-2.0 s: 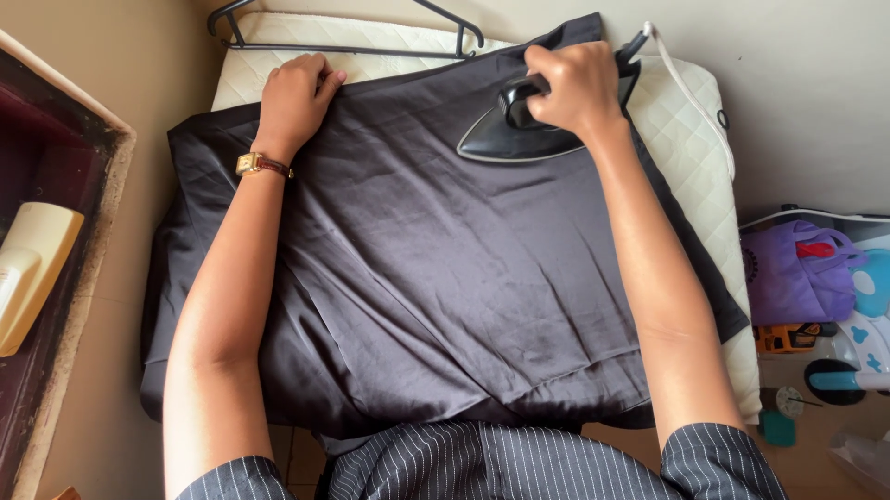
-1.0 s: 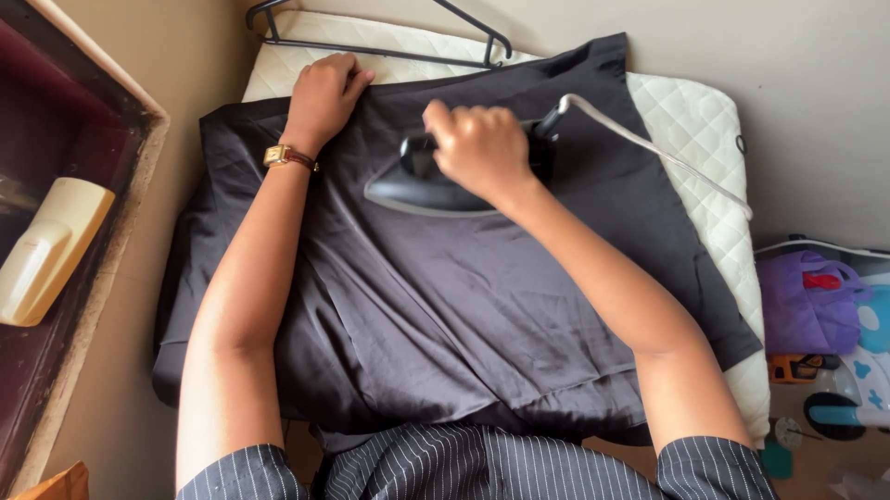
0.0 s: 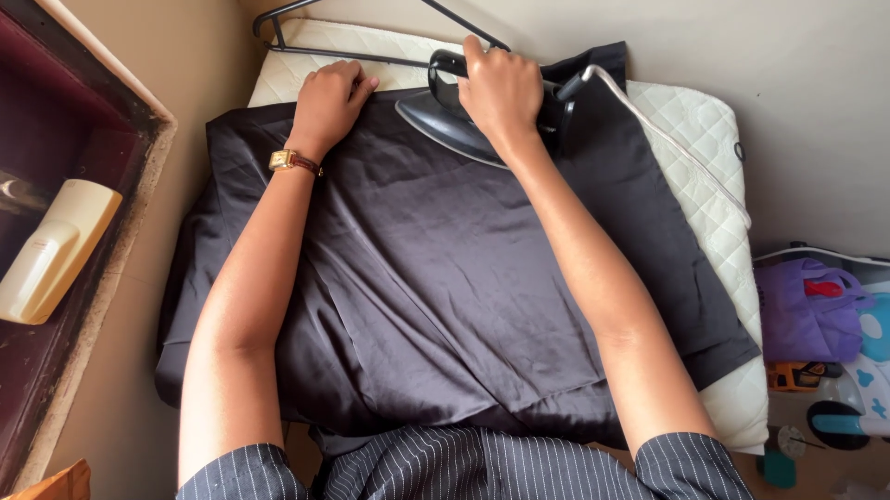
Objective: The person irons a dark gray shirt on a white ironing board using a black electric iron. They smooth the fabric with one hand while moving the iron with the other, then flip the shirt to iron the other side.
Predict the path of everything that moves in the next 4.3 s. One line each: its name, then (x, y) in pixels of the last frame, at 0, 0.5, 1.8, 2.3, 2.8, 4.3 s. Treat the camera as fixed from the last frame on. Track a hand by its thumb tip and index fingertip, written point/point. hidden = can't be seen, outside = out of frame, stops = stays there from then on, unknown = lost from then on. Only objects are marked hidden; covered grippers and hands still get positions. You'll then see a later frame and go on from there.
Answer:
black electric iron: (487, 118) (491, 121) (554, 284) (555, 321) (488, 183) (497, 99)
right hand: (463, 78)/(477, 55) (478, 78)/(483, 62) (555, 272)/(539, 263) (543, 292)/(563, 323) (492, 147)/(478, 141) (489, 60)/(493, 18)

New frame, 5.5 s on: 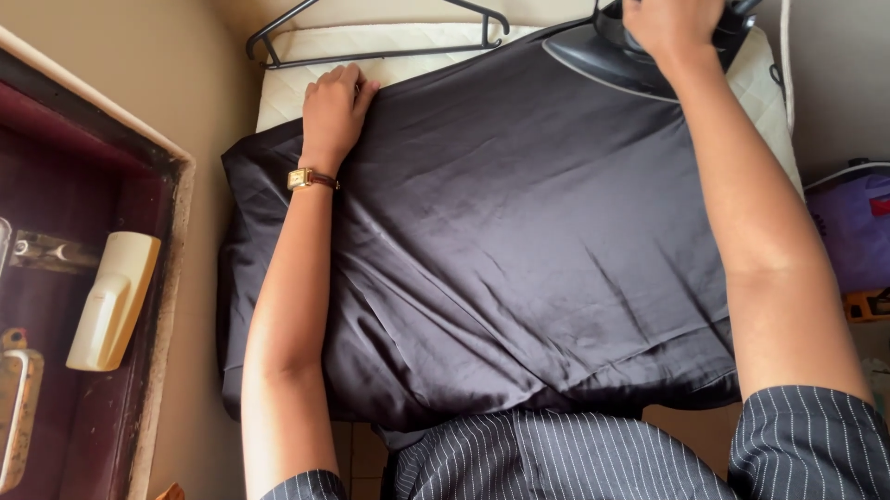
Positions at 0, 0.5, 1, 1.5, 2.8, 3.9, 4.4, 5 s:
black electric iron: hidden hidden (650, 71) (636, 94) (449, 156) (639, 199) (642, 203) (625, 164)
dark gray satin shirt: (494, 239) (501, 236) (496, 236) (481, 240) (468, 257) (484, 244) stops

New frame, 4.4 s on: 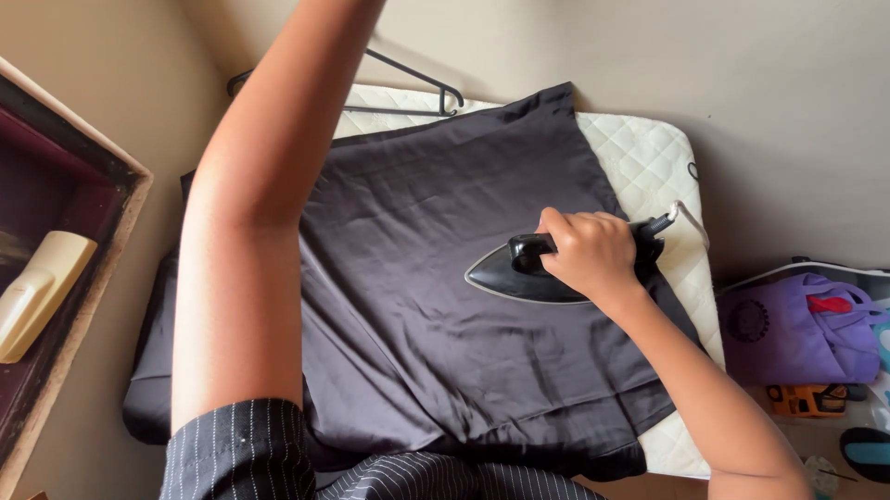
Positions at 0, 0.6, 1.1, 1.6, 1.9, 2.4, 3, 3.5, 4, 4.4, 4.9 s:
black electric iron: (556, 267) (552, 229) (540, 147) (582, 307) (614, 359) (707, 117) (693, 106) (693, 106) (692, 100) stops
right hand: (565, 230)/(552, 236) (547, 190)/(544, 192) (518, 114)/(533, 110) (586, 293)/(574, 283) (632, 340)/(612, 311) (772, 87)/(774, 102) (735, 81)/(738, 116) (730, 77)/(737, 111) (726, 80)/(734, 98) (753, 84)/(826, 96) (593, 181)/(618, 181)

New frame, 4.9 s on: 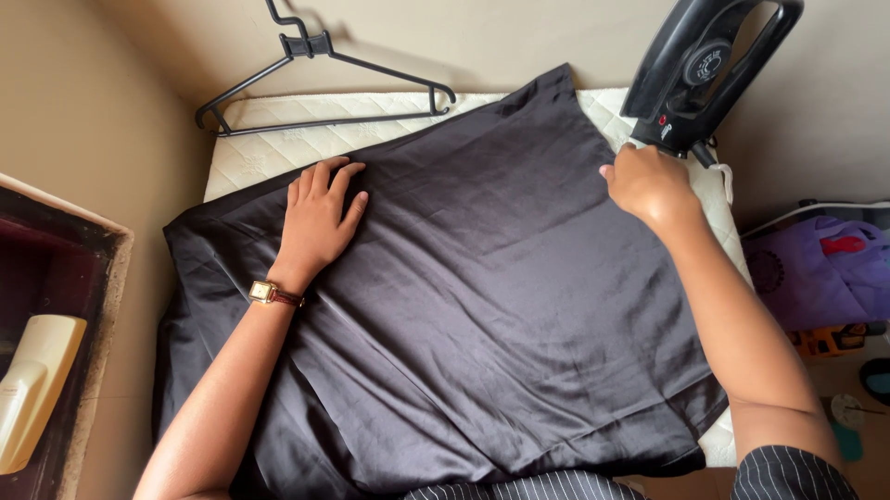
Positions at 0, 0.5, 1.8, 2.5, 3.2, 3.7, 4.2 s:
dark gray satin shirt: (456, 299) (457, 300) (328, 353) (345, 352) (388, 378) (457, 341) (459, 320)
left hand: (366, 194)/(361, 170) (366, 196)/(359, 164) (301, 165)/(290, 148) (535, 479)/(522, 420) (231, 313)/(183, 264) (368, 282)/(363, 254) (411, 177)/(403, 176)
right hand: (607, 172)/(632, 166) (593, 180)/(598, 152) outside outside/(657, 489) (716, 483)/(690, 436) (697, 211)/(713, 183) (712, 210)/(729, 217)

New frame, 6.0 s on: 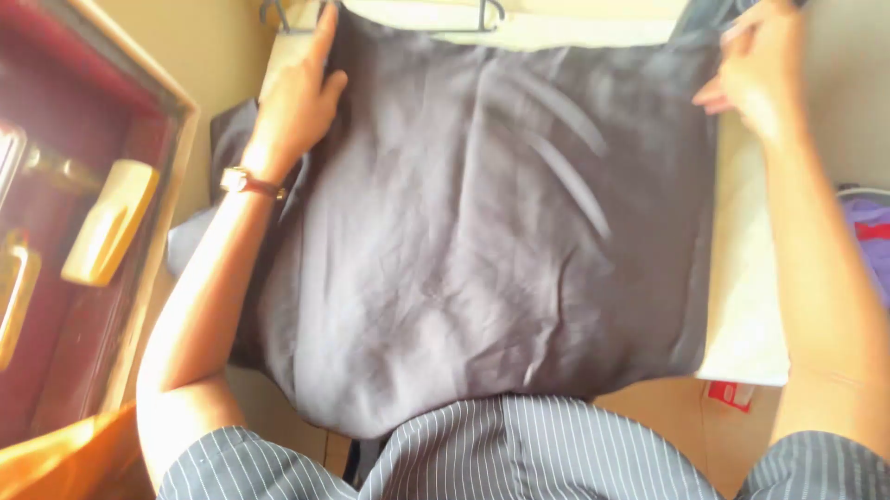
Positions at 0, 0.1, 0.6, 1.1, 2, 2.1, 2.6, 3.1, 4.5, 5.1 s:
black electric iron: (716, 19) (716, 19) (716, 19) (716, 19) (716, 19) (716, 19) (716, 19) (716, 19) (618, 109) (553, 143)
dark gray satin shirt: (473, 229) (463, 215) (454, 213) (449, 253) (472, 231) (471, 232) (463, 232) (471, 245) (464, 245) (456, 244)
left hand: (337, 74)/(329, 0) (333, 67)/outside (336, 51)/outside (595, 201)/(592, 153) (705, 89)/(695, 39) (700, 71)/(692, 27) (687, 17)/(678, 5) (556, 143)/(552, 101) (444, 92)/(455, 58) (424, 81)/(438, 50)
right hand: (753, 27)/(733, 33) (719, 15)/(714, 14) (676, 38)/outside (667, 447)/(645, 415) (778, 444)/(766, 455) (772, 443)/(741, 445) (821, 425)/(783, 428) (866, 249)/(873, 213) (606, 76)/(618, 70) (506, 133)/(532, 115)

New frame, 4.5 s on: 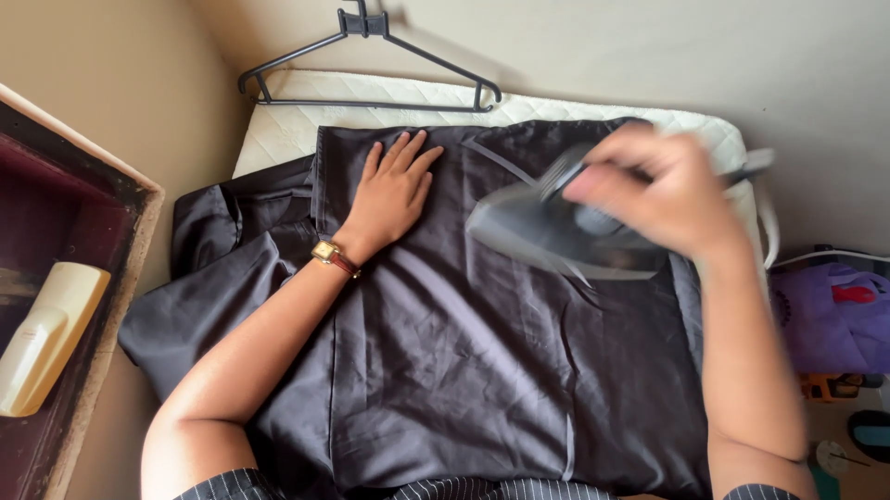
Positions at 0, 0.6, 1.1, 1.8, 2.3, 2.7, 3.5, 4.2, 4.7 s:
black electric iron: (584, 215) (530, 237) (652, 169) (649, 175) (645, 171) (641, 168) (575, 203) (460, 335) (497, 160)
dark gray satin shirt: (445, 319) (437, 319) (440, 312) (440, 307) (438, 297) (436, 298) (436, 302) (426, 296) (433, 304)
left hand: (429, 177)/(439, 148) (411, 168)/(424, 141) (412, 169)/(423, 139) (413, 170)/(423, 140) (412, 168)/(423, 138) (412, 167)/(423, 140) (412, 169)/(423, 140) (408, 169)/(417, 139) (331, 126)/(321, 127)
right hand: (573, 180)/(583, 175) (486, 221)/(509, 205) (636, 102)/(675, 136) (630, 112)/(672, 131) unknown

